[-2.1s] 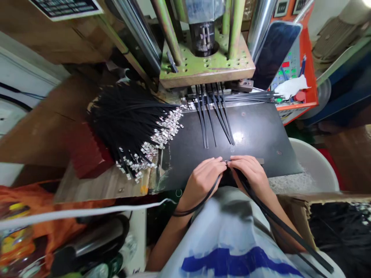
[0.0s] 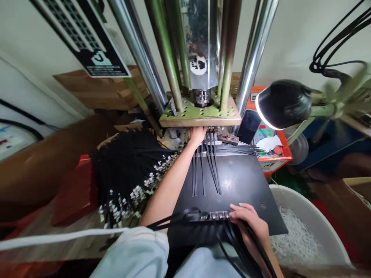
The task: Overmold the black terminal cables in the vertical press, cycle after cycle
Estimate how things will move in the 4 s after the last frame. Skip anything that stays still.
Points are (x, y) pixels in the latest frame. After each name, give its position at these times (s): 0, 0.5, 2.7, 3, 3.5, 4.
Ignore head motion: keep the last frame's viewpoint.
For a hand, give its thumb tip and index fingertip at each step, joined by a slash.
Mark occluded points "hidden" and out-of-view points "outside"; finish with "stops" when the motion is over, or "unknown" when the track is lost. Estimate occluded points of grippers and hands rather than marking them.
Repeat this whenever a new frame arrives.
slotted metal jig bar: hidden hidden hidden (197, 147) (196, 150) (218, 178)
bunch of black terminal cables: (206, 162) (206, 162) (213, 156) (225, 155) (213, 154) (218, 156)
bunch of black terminal cables: (223, 236) (225, 237) (217, 250) stops
left hand: (205, 127)/(204, 128) (214, 132)/(213, 133) unknown
right hand: (236, 216)/(233, 218) (240, 220)/(230, 218) (209, 159)/(208, 149) (215, 148)/(211, 145) (213, 155)/(209, 149) (227, 183)/(224, 178)

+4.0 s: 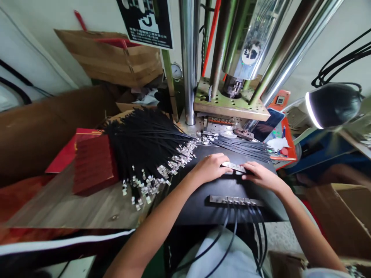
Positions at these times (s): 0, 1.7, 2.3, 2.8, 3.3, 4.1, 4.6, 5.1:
slotted metal jig bar: (237, 201) (221, 124) (223, 121) (221, 121) (220, 121) (220, 121) hidden hidden
slotted metal jig bar: (235, 168) (240, 192) stops
bunch of black terminal cables: (242, 228) (218, 154) (218, 157) (221, 160) (221, 154) stops
right hand: (243, 173)/(239, 168) (232, 116)/(230, 111) (225, 126)/(223, 121) unknown

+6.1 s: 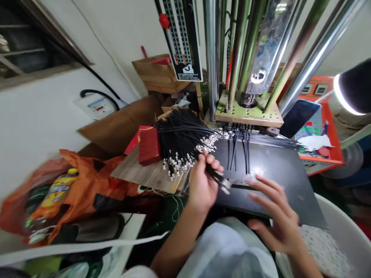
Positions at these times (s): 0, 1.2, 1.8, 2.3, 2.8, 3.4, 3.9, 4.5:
bunch of black terminal cables: (213, 174) (231, 211) (269, 208) (266, 203) (270, 205) (267, 207) (267, 209) (269, 210)
left hand: (205, 155)/(208, 157) (251, 191)/(259, 190) (255, 184)/(256, 187) (253, 183)/(256, 185) (254, 182)/(253, 185) (251, 182)/(255, 184) (253, 186)/(255, 189) (245, 184)/(242, 184)
right hand: (252, 217)/(248, 196) (295, 204)/(299, 205) (265, 188)/(260, 185) (263, 188)/(255, 186) (270, 187)/(263, 186) (278, 187)/(272, 186) (277, 191)/(270, 187) (290, 191)/(284, 190)

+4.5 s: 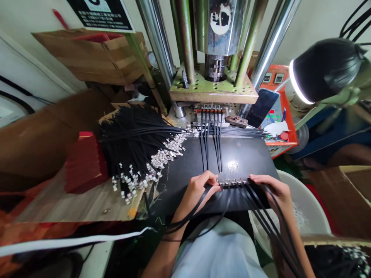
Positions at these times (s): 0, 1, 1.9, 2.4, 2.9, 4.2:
bunch of black terminal cables: (243, 207) (236, 202) stops
single black terminal cable: hidden (187, 147) (198, 152) stops
left hand: (219, 185)/(215, 187) (215, 185)/(219, 187) (199, 125)/(195, 131) (211, 106)/(209, 100) unknown
right hand: (260, 183)/(255, 184) (199, 173)/(194, 168) (263, 182)/(260, 180) (267, 180)/(262, 178) (267, 177)/(267, 170) (182, 264)/(171, 248)

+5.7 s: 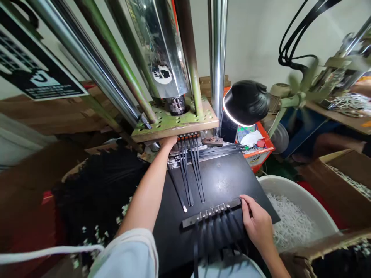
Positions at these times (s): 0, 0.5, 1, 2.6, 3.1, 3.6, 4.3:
slotted metal jig bar: (185, 137) (184, 145) (181, 156) (219, 188) stops
slotted metal jig bar: (212, 212) (212, 212) (212, 212) (216, 209) (188, 137) (190, 139) hidden
bunch of black terminal cables: (191, 170) (200, 167) (211, 165) (214, 153) hidden hidden hidden
bunch of black terminal cables: (217, 238) (217, 238) (217, 238) (222, 238) (206, 170) (198, 173) (200, 178)
right hand: (244, 202)/(240, 197) (239, 193)/(233, 192) unknown

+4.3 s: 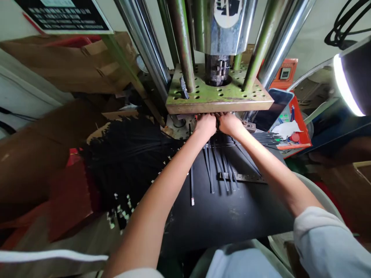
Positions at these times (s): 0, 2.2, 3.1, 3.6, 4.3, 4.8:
right hand: (220, 120)/(216, 115) (251, 143)/(241, 137) (288, 217)/(291, 202) (284, 216)/(298, 200) (286, 223)/(291, 201) (305, 223)/(297, 199)

